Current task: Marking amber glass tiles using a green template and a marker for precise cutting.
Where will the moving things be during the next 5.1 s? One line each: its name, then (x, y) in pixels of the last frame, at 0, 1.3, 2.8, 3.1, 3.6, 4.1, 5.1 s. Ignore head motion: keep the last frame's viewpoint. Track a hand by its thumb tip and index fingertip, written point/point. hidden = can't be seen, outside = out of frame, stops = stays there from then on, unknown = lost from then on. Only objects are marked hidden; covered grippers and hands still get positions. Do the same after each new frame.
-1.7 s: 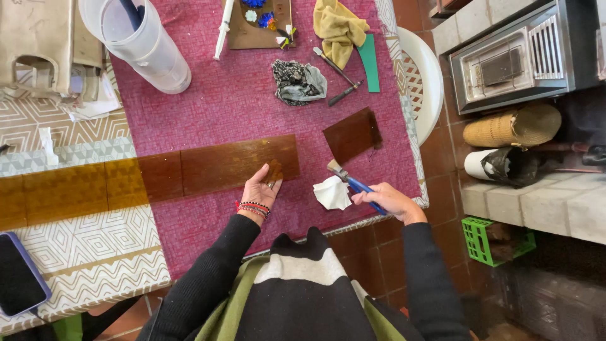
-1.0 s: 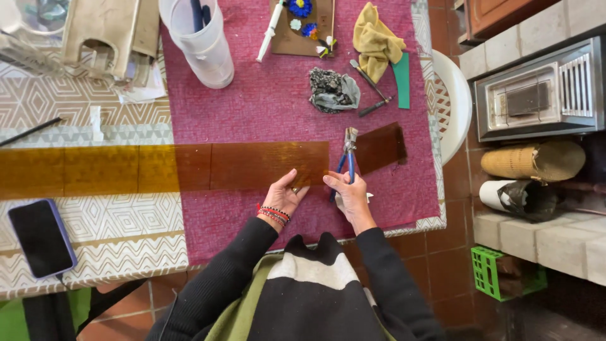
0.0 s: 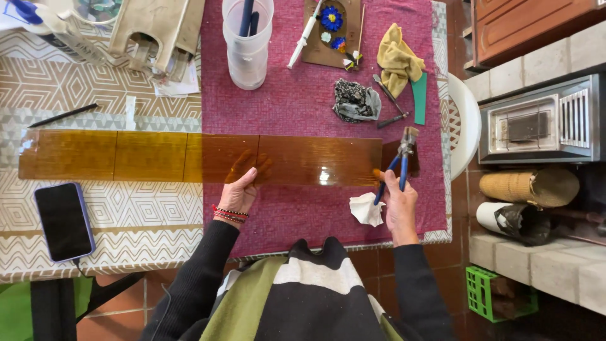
blue-handled pliers: (400, 161) (343, 195) (339, 196) (349, 197) (389, 193) (387, 194) (401, 202)
amber glass strip: (201, 158) (221, 155) (218, 155) (196, 153) (192, 153) (197, 151) (190, 154)
amber glass tile: hidden hidden hidden (366, 158) (403, 156) stops
left hand: (253, 171)/(251, 150) (281, 162)/(281, 149) (281, 165)/(284, 157) (281, 164)/(282, 156) (277, 163)/(278, 154) (267, 158)/(274, 150) (253, 161)/(260, 156)
right hand: (390, 173)/(390, 183) (336, 211)/(332, 226) (331, 223)/(332, 221) (345, 226)/(341, 209) (387, 217)/(381, 209) (394, 216)/(390, 196) (413, 224)/(409, 228)

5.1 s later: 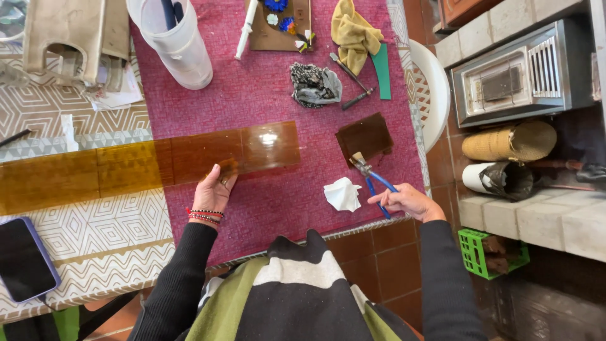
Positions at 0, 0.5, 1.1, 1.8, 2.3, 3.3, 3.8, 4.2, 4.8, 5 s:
blue-handled pliers: (373, 180) (373, 177) (337, 191) (301, 189) (298, 186) (298, 186) (298, 187) (299, 187) (306, 189) (316, 189)
amber glass strip: (144, 168) (143, 166) (179, 165) (200, 162) (200, 163) (200, 163) (201, 164) (174, 169) stops
amber glass tile: hidden hidden hidden hidden hidden hidden hidden (313, 139) (312, 144) (328, 139)
left hand: (214, 163)/(222, 157) (217, 165)/(220, 154) (231, 160)/(239, 151) (251, 155)/(265, 150) stops
right hand: (388, 201)/(385, 205) (395, 198)/(385, 199) (349, 223)/(340, 223) (305, 222)/(295, 219) (298, 213)/(291, 214) (295, 215)/(300, 213) (294, 216)/(300, 214) (295, 219)/(300, 215) (312, 220)/(309, 215) (321, 220)/(320, 204)

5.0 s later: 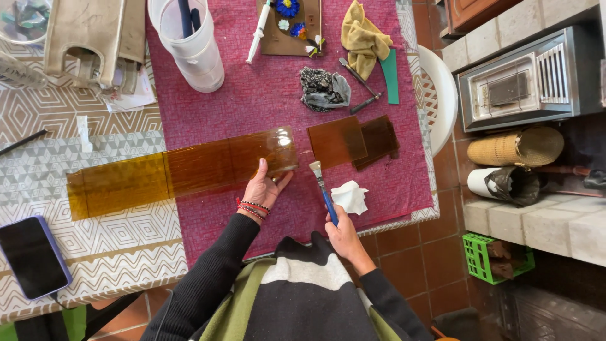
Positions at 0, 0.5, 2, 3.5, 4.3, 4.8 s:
blue-handled pliers: (324, 192) (365, 180) (304, 149) (309, 197) (304, 189) (305, 189)
amber glass strip: (184, 171) (181, 175) (182, 179) (250, 162) (248, 168) (248, 170)
amber glass tile: (337, 142) (377, 136) (367, 139) stops
left hand: (262, 159)/(275, 153) (261, 163)/(272, 160) (244, 182)/(251, 174) (256, 168)/(257, 158) (257, 172)/(261, 166) (257, 170)/(264, 165)
right hand: (329, 223)/(328, 207) (367, 204)/(366, 201) (288, 172)/(306, 170) (307, 217)/(311, 232) (302, 209)/(298, 215) (307, 217)/(312, 221)

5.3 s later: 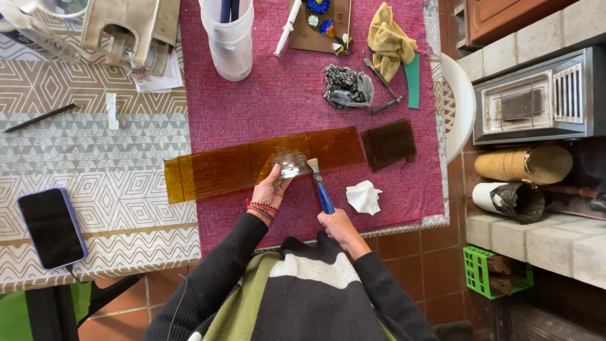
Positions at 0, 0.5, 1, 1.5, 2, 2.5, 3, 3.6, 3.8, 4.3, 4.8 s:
blue-handled pliers: (321, 188) (324, 189) (369, 180) (387, 179) (385, 183) (359, 153) (363, 142) (341, 195) (326, 194) (326, 182) (325, 178)
amber glass strip: (263, 165) (240, 166) (244, 157) (260, 163) (259, 162) (267, 162) (273, 159) (289, 137) (296, 136) (299, 138) (302, 141)
amber glass tile: hidden (340, 146) (386, 135) (407, 136) (403, 133) stops
left hand: (276, 165)/(284, 161) (277, 168)/(280, 160) (278, 161)/(282, 152) (298, 164)/(299, 157) (298, 171)/(301, 163) (303, 180)/(310, 173) (254, 172)/(260, 165) (284, 155)/(284, 146) (291, 154)/(292, 148) (293, 157)/(295, 150) (296, 159)/(298, 151)
right hand: (320, 218)/(328, 220) (328, 219)/(324, 215) (368, 209)/(363, 203) (388, 197)/(379, 196) (389, 203)/(389, 200) (336, 174)/(348, 166) (343, 165)/(361, 163) (339, 214)/(334, 209) (325, 214)/(321, 203) (322, 202)/(316, 195) (320, 199)/(320, 206)

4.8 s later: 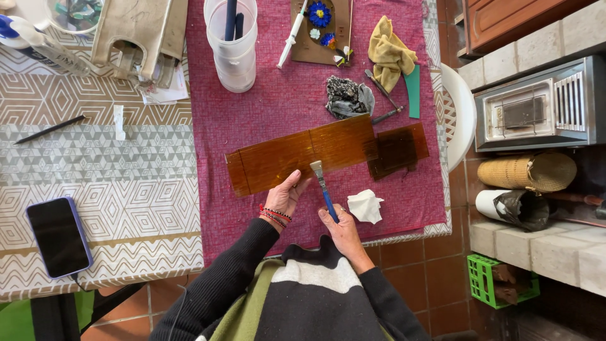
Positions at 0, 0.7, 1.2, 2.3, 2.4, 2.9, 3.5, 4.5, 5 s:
blue-handled pliers: (325, 191) (321, 194) (319, 194) (391, 184) (392, 182) (396, 191) (406, 190) (395, 186) (356, 159)
amber glass strip: (302, 154) (296, 161) (268, 170) (277, 169) (277, 171) (276, 172) (277, 170) (288, 171) (298, 172)
amber glass tile: hidden hidden (333, 152) (410, 144) stops
left hand: (296, 172)/(299, 164) (292, 178)/(293, 173) (291, 179)/(293, 173) (298, 176)/(298, 170) (299, 176)/(298, 168) (300, 184)/(303, 180) (298, 183)/(303, 180) (307, 183)/(312, 182) (305, 193)/(309, 192)
right hand: (321, 212)/(320, 218) (317, 222)/(325, 223) (316, 228)/(323, 226) (389, 211)/(384, 202) (390, 210)/(385, 208) (403, 211)/(405, 210) (410, 211)/(405, 211) (385, 208)/(400, 210) (336, 179)/(352, 182)

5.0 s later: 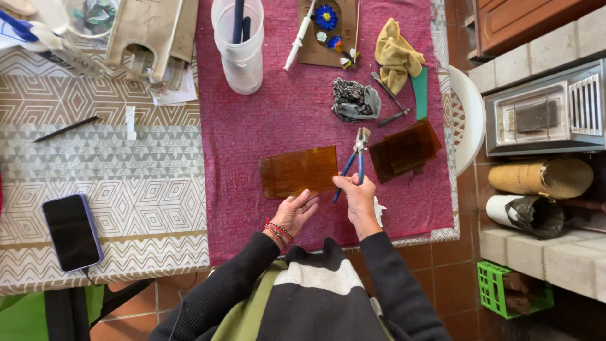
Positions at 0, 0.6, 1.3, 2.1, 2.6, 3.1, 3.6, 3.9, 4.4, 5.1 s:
blue-handled pliers: (356, 159) (384, 154) (323, 212) (319, 205) (319, 205) (319, 206) (319, 207) (322, 209) (335, 213) (395, 185)
amber glass strip: (299, 171) (318, 164) (320, 158) (324, 160) (325, 162) (324, 165) (323, 166) (282, 170) (273, 164) (271, 166)
amber glass tile: hidden hidden hidden hidden hidden hidden hidden (330, 161) (350, 161) (416, 149)
left hand: (306, 192)/(309, 192) (283, 173)/(288, 169) (291, 173)/(293, 168) (294, 175)/(297, 171) (296, 177)/(297, 173) (297, 177)/(298, 173) (297, 177)/(297, 173) (283, 172)/(282, 167) (271, 168)/(268, 162) (267, 166)/(265, 165)
right hand: (336, 179)/(352, 182) (369, 172)/(384, 181) (322, 230)/(317, 228) (316, 225)/(328, 236) (323, 232)/(329, 235) (322, 237)/(329, 239) (325, 236)/(323, 230) (331, 236)/(328, 221) (340, 240)/(338, 223) (396, 209)/(395, 188)

